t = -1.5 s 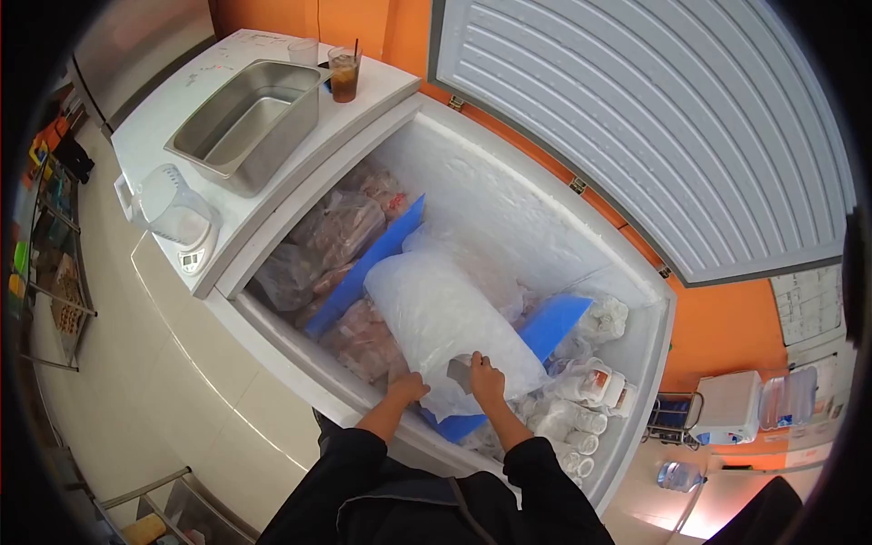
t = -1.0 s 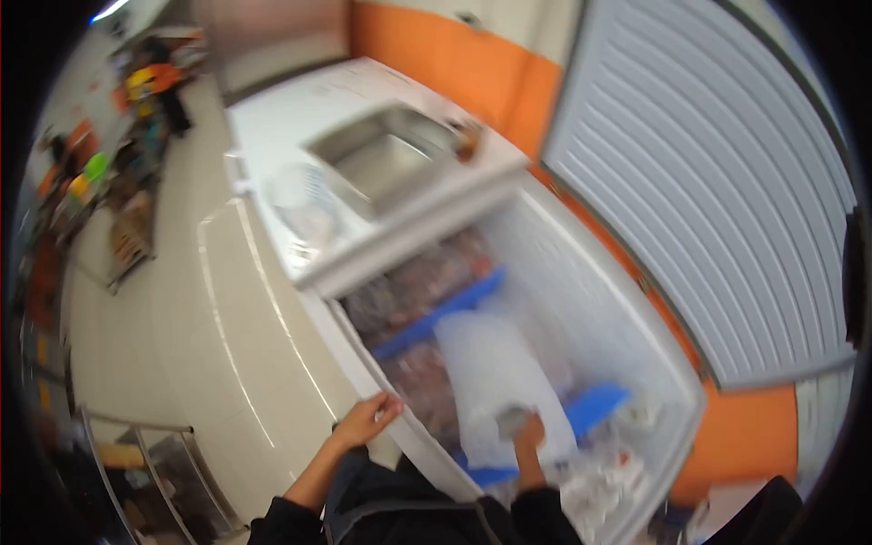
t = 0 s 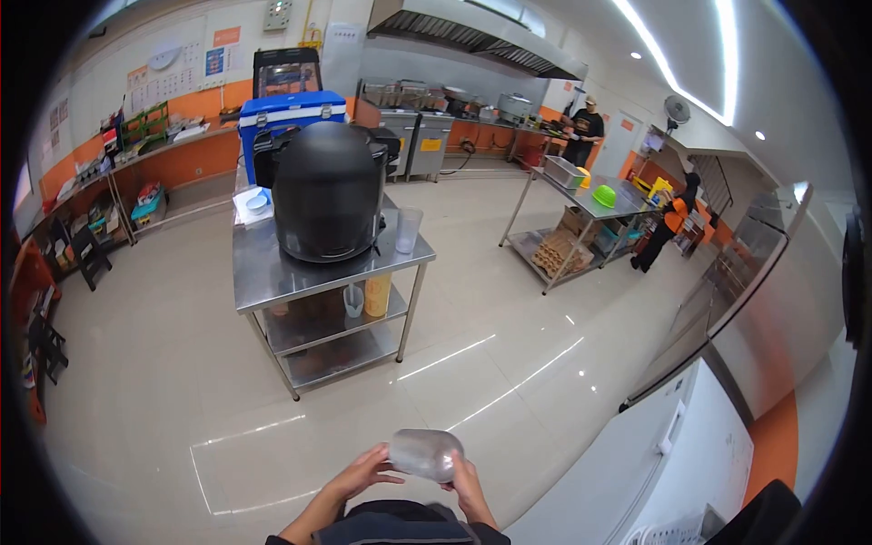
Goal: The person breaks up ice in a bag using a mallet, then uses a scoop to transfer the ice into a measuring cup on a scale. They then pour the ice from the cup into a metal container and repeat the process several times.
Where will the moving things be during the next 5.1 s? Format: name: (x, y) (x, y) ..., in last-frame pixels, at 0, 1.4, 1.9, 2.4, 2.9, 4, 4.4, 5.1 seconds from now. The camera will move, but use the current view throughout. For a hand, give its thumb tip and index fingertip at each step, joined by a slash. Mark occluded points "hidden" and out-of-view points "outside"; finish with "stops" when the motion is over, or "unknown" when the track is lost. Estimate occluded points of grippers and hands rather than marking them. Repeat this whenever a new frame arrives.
metal ice scoop: (425, 454) hidden (420, 347) outside outside outside stops
metal mallet: hidden (415, 190) (453, 349) outside hidden hidden hidden hidden
left hand: (388, 452)/(401, 447) (360, 245)/(360, 250) (425, 327)/(425, 330) outside outside outside stops
right hand: (456, 451)/(440, 463) (433, 210)/(435, 204) (435, 355)/(426, 370) outside unknown

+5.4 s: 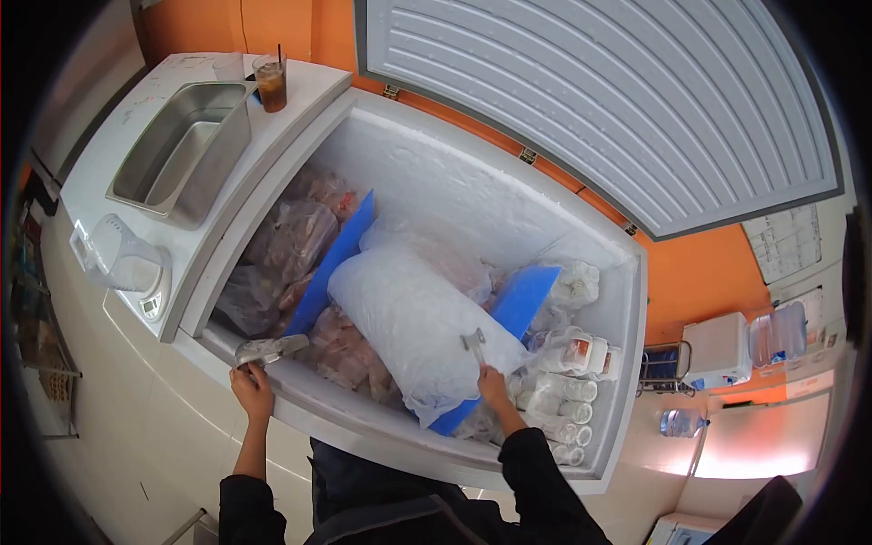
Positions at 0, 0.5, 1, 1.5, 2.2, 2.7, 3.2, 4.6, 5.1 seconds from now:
metal mallet: (476, 346) (449, 348) (363, 337) (389, 363) (400, 366) (402, 305) (456, 322) (516, 354) (501, 374)
right hand: (491, 360)/(491, 370) (466, 351)/(476, 356) (395, 349)/(404, 345) (400, 362)/(409, 360) (418, 360)/(421, 356) (424, 325)/(435, 327) (466, 328)/(476, 336) (520, 366)/(518, 366) (516, 382)/(509, 392)

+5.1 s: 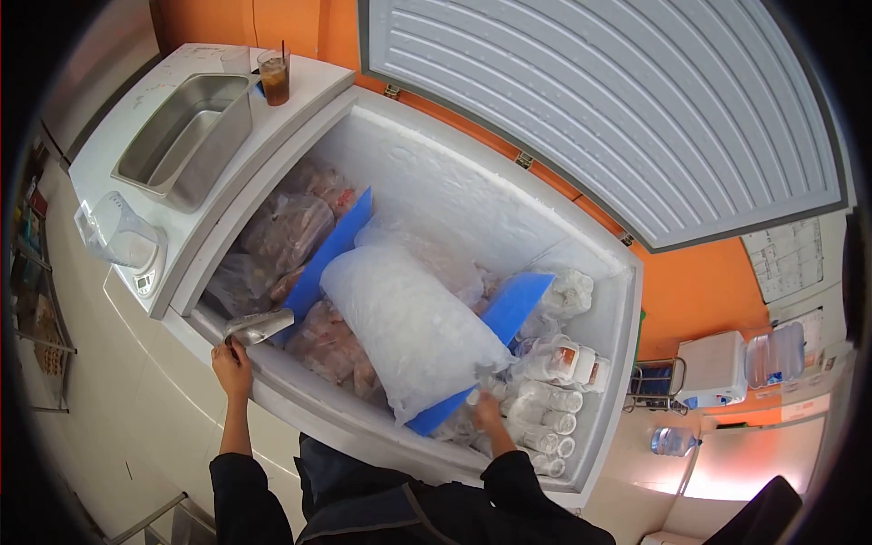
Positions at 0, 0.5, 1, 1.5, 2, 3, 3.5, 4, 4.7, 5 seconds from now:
metal ice scoop: (259, 326) (259, 326) (259, 326) (257, 327) (257, 327) (256, 328) (256, 329) (252, 328) (175, 393) (183, 425)
metal mallet: (484, 377) (502, 364) (525, 310) (483, 318) (468, 322) (461, 330) (463, 354) (425, 309) (183, 238) (162, 216)
left hand: (234, 341)/(236, 347) (234, 340)/(237, 348) (234, 340)/(236, 349) (233, 340)/(235, 348) (233, 341)/(234, 348) (232, 341)/(234, 349) (232, 344)/(233, 350) (230, 346)/(231, 352) (184, 405)/(200, 410) (197, 441)/(210, 445)
right hand: (498, 386)/(491, 397) (504, 372)/(499, 386) (520, 325)/(512, 341) (493, 321)/(493, 340) (477, 328)/(487, 345) (464, 339)/(469, 358) (468, 361)/(471, 381) (420, 333)/(426, 341) (201, 258)/(196, 245) (172, 231)/(167, 223)

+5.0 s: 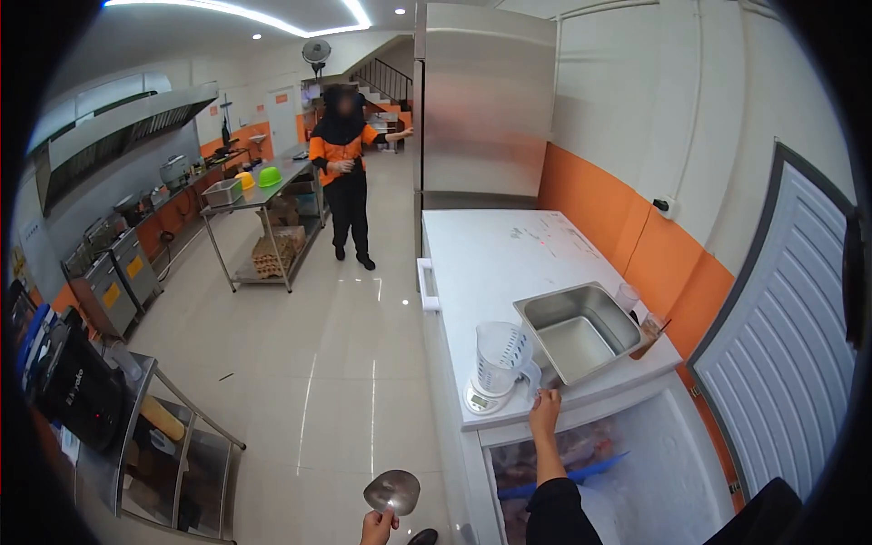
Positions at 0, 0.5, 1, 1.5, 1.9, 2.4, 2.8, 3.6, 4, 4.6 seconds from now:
metal ice scoop: (392, 492) (475, 501) outside outside outside outside outside outside outside (584, 517)
left hand: (392, 511)/(395, 520) (455, 521)/(449, 532) outside outside outside outside outside outside outside (420, 540)/(420, 539)
right hand: (539, 399)/(541, 391) (540, 478)/(541, 470) outside outside outside outside outside outside outside (610, 531)/(602, 530)

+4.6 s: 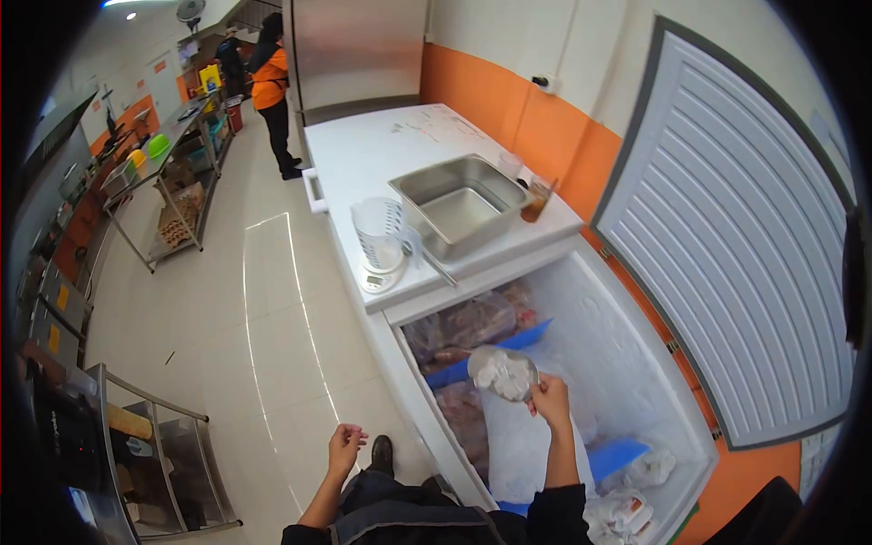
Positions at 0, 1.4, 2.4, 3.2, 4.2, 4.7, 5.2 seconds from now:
metal ice scoop: (503, 373) (488, 318) (503, 332) (459, 265) (382, 209) (466, 253) (568, 500)
left hand: (358, 432)/(359, 432) (404, 298)/(394, 278) (444, 263)/(422, 251) (334, 366)/(331, 357) (279, 393)/(278, 388) (300, 388)/(300, 384) (494, 441)/(495, 434)
right hand: (535, 386)/(527, 386) (511, 342)/(504, 340) (525, 352)/(518, 350) (488, 281)/(482, 285) (407, 185)/(413, 186) (510, 262)/(515, 255) (586, 506)/(587, 506)

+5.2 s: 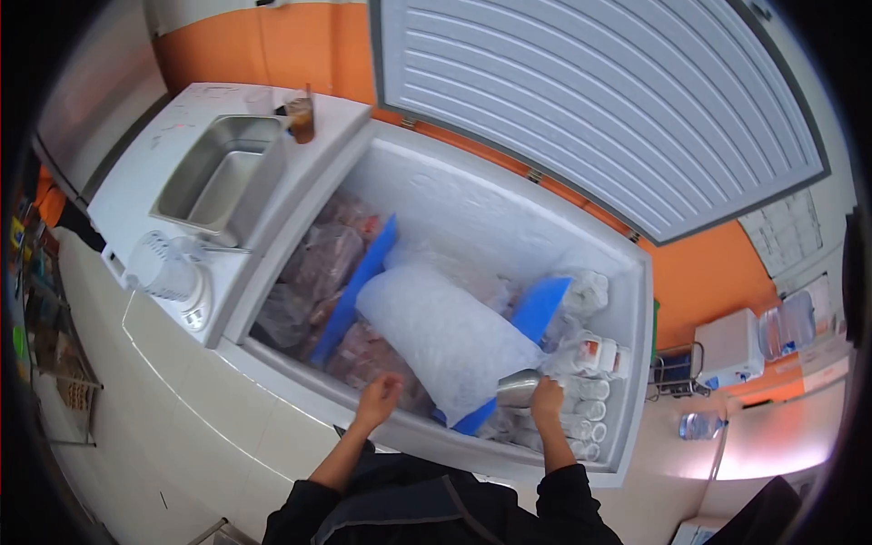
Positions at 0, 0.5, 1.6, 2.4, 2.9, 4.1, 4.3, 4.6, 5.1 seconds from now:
metal ice scoop: (518, 388) (476, 357) (463, 382) (474, 388) (486, 379) (137, 241) (134, 232) (294, 285) (514, 372)
left hand: (397, 388)/(395, 380) (449, 401)/(437, 392) (451, 390)/(448, 395) (450, 368)/(452, 384) (409, 386)/(417, 381) (309, 512)/(314, 511) (309, 511)/(313, 510) (296, 496)/(300, 492) (349, 401)/(347, 391)
right hand: (540, 384)/(541, 383) (490, 361)/(487, 345) (480, 384)/(474, 368) (490, 382)/(485, 372) (510, 380)/(504, 369) (142, 209)/(148, 209) (144, 205)/(153, 206) (339, 288)/(331, 286) (532, 377)/(535, 359)

